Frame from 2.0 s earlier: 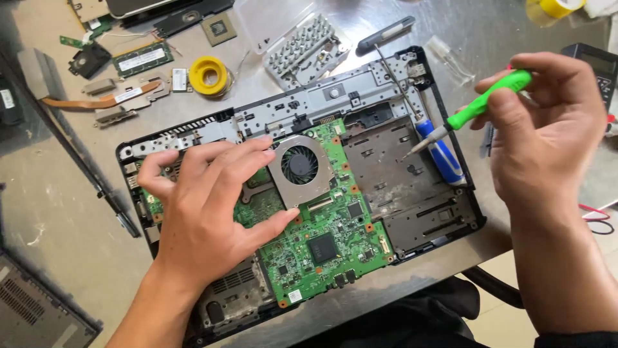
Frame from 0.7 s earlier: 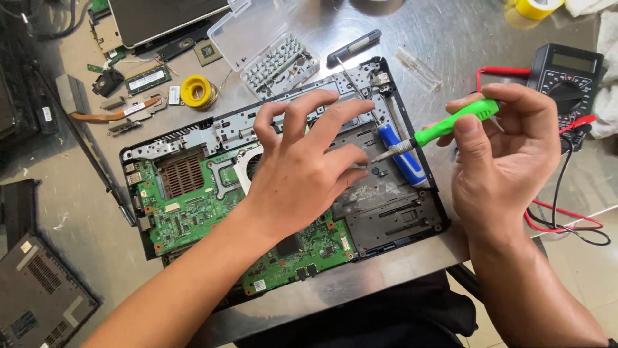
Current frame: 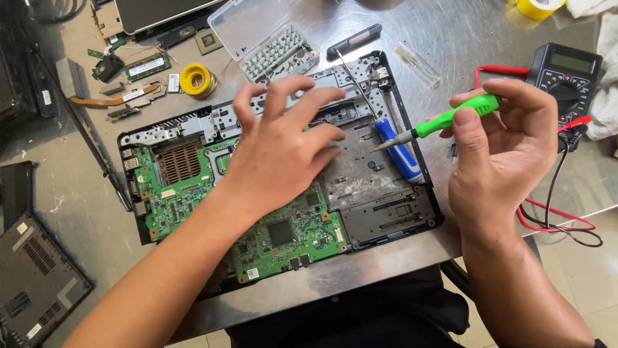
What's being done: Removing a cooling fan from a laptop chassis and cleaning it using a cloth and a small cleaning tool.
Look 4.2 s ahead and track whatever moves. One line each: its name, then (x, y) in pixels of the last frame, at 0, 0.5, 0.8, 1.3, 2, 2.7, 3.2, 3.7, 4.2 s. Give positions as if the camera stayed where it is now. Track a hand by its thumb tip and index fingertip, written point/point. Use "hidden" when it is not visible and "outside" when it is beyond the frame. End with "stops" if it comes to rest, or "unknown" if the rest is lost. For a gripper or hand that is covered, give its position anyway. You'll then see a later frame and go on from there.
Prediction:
silver and black cooling fan: (251, 158) (253, 161) (251, 164) (240, 170) (243, 172) (245, 171) (246, 170) (239, 168) (236, 167)
green-handled screwdriver: (435, 125) (405, 118) (304, 105) (301, 150) (298, 146) (287, 142) (285, 134) (276, 148) (281, 151)
left hand: (337, 150)/(337, 137) (260, 209)/(232, 121) (261, 201)/(222, 120) (251, 203)/(226, 131) (262, 201)/(228, 131) (264, 200)/(227, 131) (265, 199)/(227, 132) (257, 198)/(219, 128) (255, 199)/(209, 124)
right hand: (465, 105)/(492, 90) (430, 104)/(446, 68) (326, 104)/(331, 65) (334, 154)/(327, 132) (320, 144)/(331, 121) (315, 142)/(325, 118) (308, 135)/(324, 103) (303, 162)/(304, 136) (317, 163)/(313, 138)

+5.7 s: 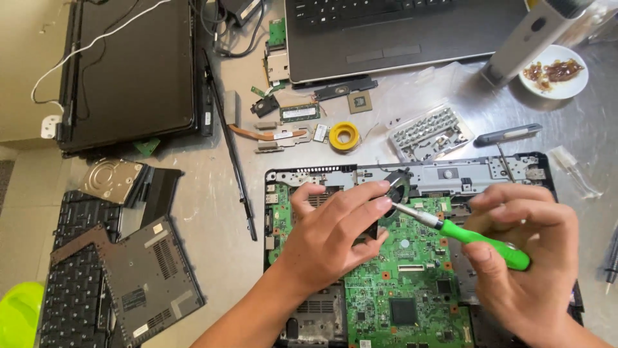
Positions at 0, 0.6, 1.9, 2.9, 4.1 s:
left hand: (387, 225)/(384, 207) (372, 214)/(382, 209) (378, 216)/(383, 210) (374, 214)/(387, 214) (389, 228)/(365, 201)
right hand: (479, 244)/(508, 216) (489, 238)/(450, 213) (480, 232)/(507, 200) (497, 241)/(507, 189) (477, 248)/(506, 215)

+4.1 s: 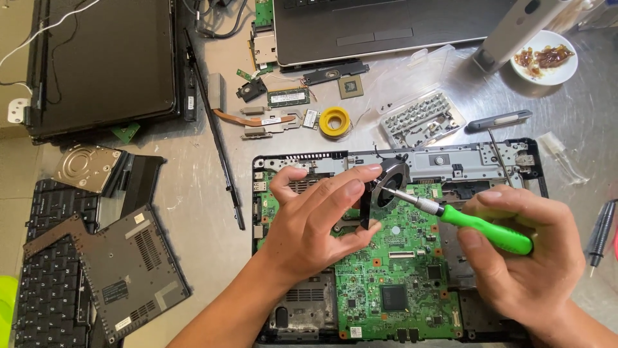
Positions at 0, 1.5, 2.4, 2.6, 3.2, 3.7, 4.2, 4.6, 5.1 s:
silver and black cooling fan: (383, 190) (401, 225) (423, 254) (425, 256) (429, 261) (433, 266) (406, 244) (401, 238) (404, 246)
green-handled screwdriver: (458, 217) (584, 245) (610, 258) (613, 264) outside outside (589, 199) (571, 202) (567, 203)
left hand: (382, 215)/(358, 185) (397, 248)/(389, 206) (461, 269)/(461, 247) (515, 273)/(520, 250) (500, 249)/(496, 248) (474, 244)/(482, 205) (388, 281)/(405, 208) (385, 271)/(389, 202) (395, 278)/(373, 210)
right hand: (470, 233)/(500, 200) (601, 231)/outside outside outside outside outside (597, 213)/outside (566, 218)/(580, 216) (406, 298)/(405, 198)

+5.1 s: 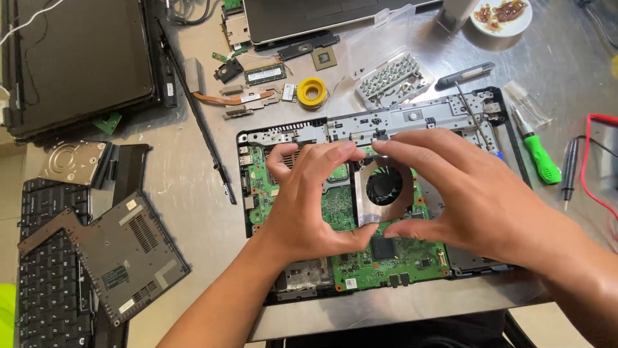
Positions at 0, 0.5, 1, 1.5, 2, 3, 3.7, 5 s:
silver and black cooling fan: (382, 189) (381, 190) (377, 188) (379, 189) (377, 184) (369, 176) stops
left hand: (378, 223)/(348, 153) (387, 230)/(346, 148) (378, 235)/(338, 146) (380, 225)/(349, 146) (378, 218)/(345, 146) (366, 201)/(344, 140) (365, 177)/(349, 147) (374, 200)/(356, 145)
right hand: (390, 239)/(379, 144) (388, 233)/(378, 150) (385, 226)/(378, 146) (384, 215)/(383, 153) (385, 214)/(385, 146) (400, 220)/(426, 147) (399, 213)/(404, 173) (500, 175)/(527, 160)

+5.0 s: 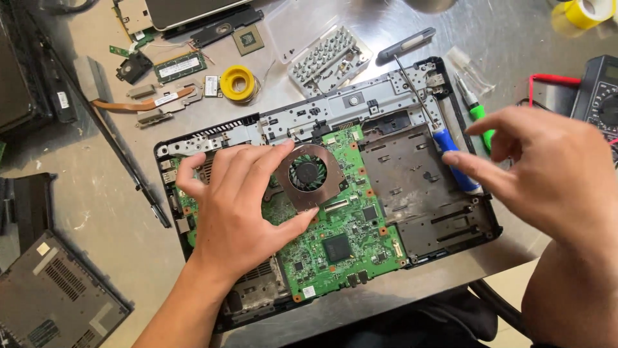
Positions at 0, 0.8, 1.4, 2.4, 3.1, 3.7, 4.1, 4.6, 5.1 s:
green-handled screwdriver: (478, 114) (505, 99) (371, 177) (344, 192) (344, 186) (353, 176) (348, 179) (364, 165) (367, 161)
left hand: (318, 207)/(288, 148) (320, 216)/(287, 148) (318, 209)/(299, 159) (317, 209)/(297, 153) (320, 212)/(299, 151) (322, 208)/(295, 141) (323, 208)/(290, 140) (324, 207)/(279, 138) (324, 207)/(284, 140)
right hand: (446, 157)/(473, 137) (544, 95)/(529, 80) (379, 183)/(399, 145) (355, 212)/(345, 165) (380, 201)/(365, 174) (391, 170)/(385, 150) (384, 188)/(372, 162) (409, 156)/(406, 135) (409, 153)/(405, 132)

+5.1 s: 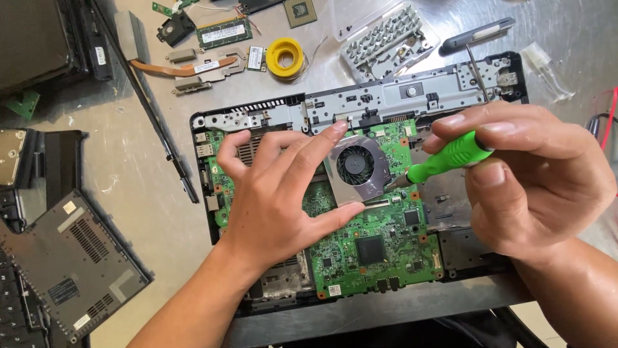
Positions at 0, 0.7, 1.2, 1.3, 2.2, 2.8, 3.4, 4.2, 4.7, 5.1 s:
green-handled screwdriver: (436, 165) (429, 169) (432, 167) (429, 168) (426, 167) (422, 177) (417, 192) (415, 187) (429, 175) (434, 172)
right hand: (491, 162)/(490, 137) (481, 168)/(479, 142) (490, 164)/(497, 142) (477, 165)/(478, 142) (474, 165)/(471, 140) (468, 180)/(462, 158) (454, 221)/(460, 192) (449, 203)/(435, 163) (472, 179)/(470, 147) (492, 169)/(481, 136)

